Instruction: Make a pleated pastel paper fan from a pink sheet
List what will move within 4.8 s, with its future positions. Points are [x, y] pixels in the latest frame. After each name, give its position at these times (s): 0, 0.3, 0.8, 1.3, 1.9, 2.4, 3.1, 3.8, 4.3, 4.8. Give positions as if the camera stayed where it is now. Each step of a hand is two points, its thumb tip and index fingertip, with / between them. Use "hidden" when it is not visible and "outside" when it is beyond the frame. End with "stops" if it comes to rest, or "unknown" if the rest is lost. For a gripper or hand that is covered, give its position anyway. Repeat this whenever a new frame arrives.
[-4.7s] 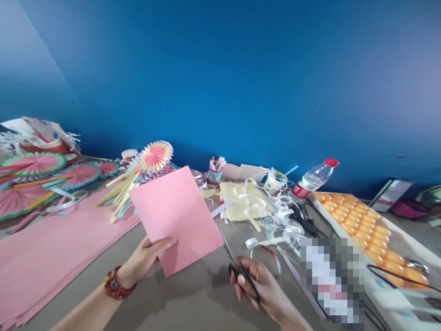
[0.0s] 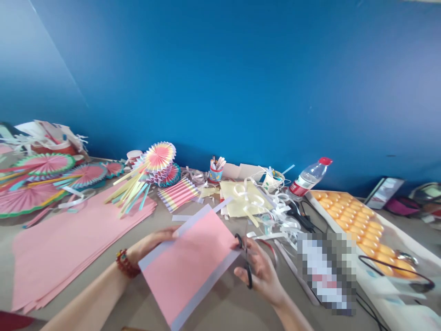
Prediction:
pink sheet with lavender borders: [191, 264] [187, 245] [174, 290] [189, 267] stops
black-handled scissors: [245, 253] [252, 239] [233, 254] [231, 247] [234, 247] [235, 243] [233, 241] [231, 237] stops
left hand: [183, 237]/[187, 236] [177, 231]/[175, 229] [172, 252]/[182, 250] [193, 311]/[210, 264] [196, 314]/[212, 270] [209, 297]/[220, 254] [208, 293]/[215, 251] [208, 277]/[217, 247] stops
right hand: [236, 267]/[237, 244] [241, 249]/[240, 236] [229, 253]/[240, 259] [236, 254]/[238, 254] [241, 253]/[242, 252] [242, 247]/[241, 246] [236, 246]/[236, 244] [233, 249]/[232, 256] stops

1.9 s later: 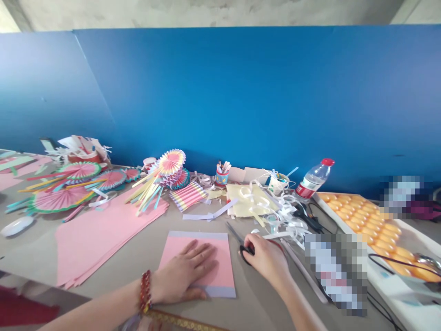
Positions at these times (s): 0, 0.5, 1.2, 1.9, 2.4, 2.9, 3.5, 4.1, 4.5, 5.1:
black-handled scissors: [241, 245] [242, 241] [239, 238] [237, 234] stops
left hand: [206, 299]/[219, 262] [218, 286]/[227, 249] [216, 283]/[223, 246] [216, 269]/[224, 243] [217, 268]/[225, 243] [216, 268]/[225, 242] [215, 267]/[225, 242] [185, 200]/[188, 189] [181, 193]/[185, 191] [212, 195]/[214, 196]
right hand: [248, 250]/[249, 249] [249, 245]/[248, 243] [242, 242]/[243, 241] [240, 245]/[239, 252] stops

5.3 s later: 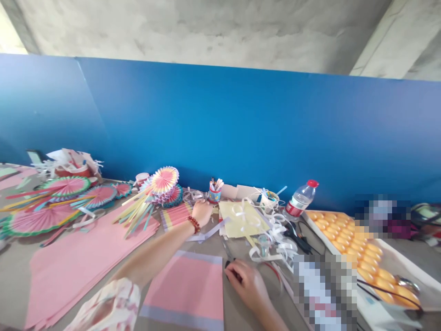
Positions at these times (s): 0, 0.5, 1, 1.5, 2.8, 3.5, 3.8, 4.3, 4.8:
left hand: [215, 211]/[214, 205] [217, 212]/[216, 206] [210, 204]/[213, 200] [213, 215]/[216, 210] [209, 212]/[212, 211] [210, 235]/[211, 232] [210, 236]/[211, 236] [204, 227]/[208, 226] [203, 227]/[206, 230]

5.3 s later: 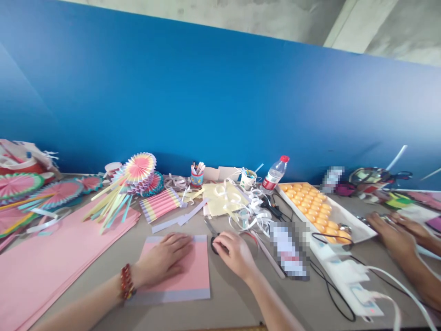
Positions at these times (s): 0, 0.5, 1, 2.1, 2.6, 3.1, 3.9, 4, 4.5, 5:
roll of double-sided tape: [248, 243] [249, 243] [223, 242] [213, 241] [214, 236] [213, 238] [213, 235] stops
left hand: [183, 267]/[196, 248] [181, 277]/[194, 254] [211, 259]/[213, 252] [151, 247]/[146, 253] [142, 243]/[140, 247] [136, 256]/[137, 260] [137, 251]/[140, 253] stops
right hand: [219, 242]/[217, 247] [249, 254]/[248, 259] [225, 259]/[223, 264] [212, 255]/[217, 262] [214, 236]/[210, 233] [210, 245]/[207, 250] stops

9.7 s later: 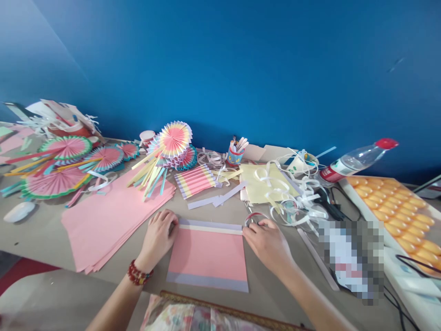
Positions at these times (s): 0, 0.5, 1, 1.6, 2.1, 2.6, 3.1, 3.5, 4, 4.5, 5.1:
left hand: [175, 225]/[176, 225] [175, 225]/[176, 226] [174, 225]/[176, 226] [174, 224]/[176, 226] [174, 224]/[176, 226] [174, 224]/[176, 226] [174, 224]/[176, 226] [174, 223]/[176, 225] [193, 241]/[203, 236] [184, 254]/[193, 233] [229, 247]/[233, 246]

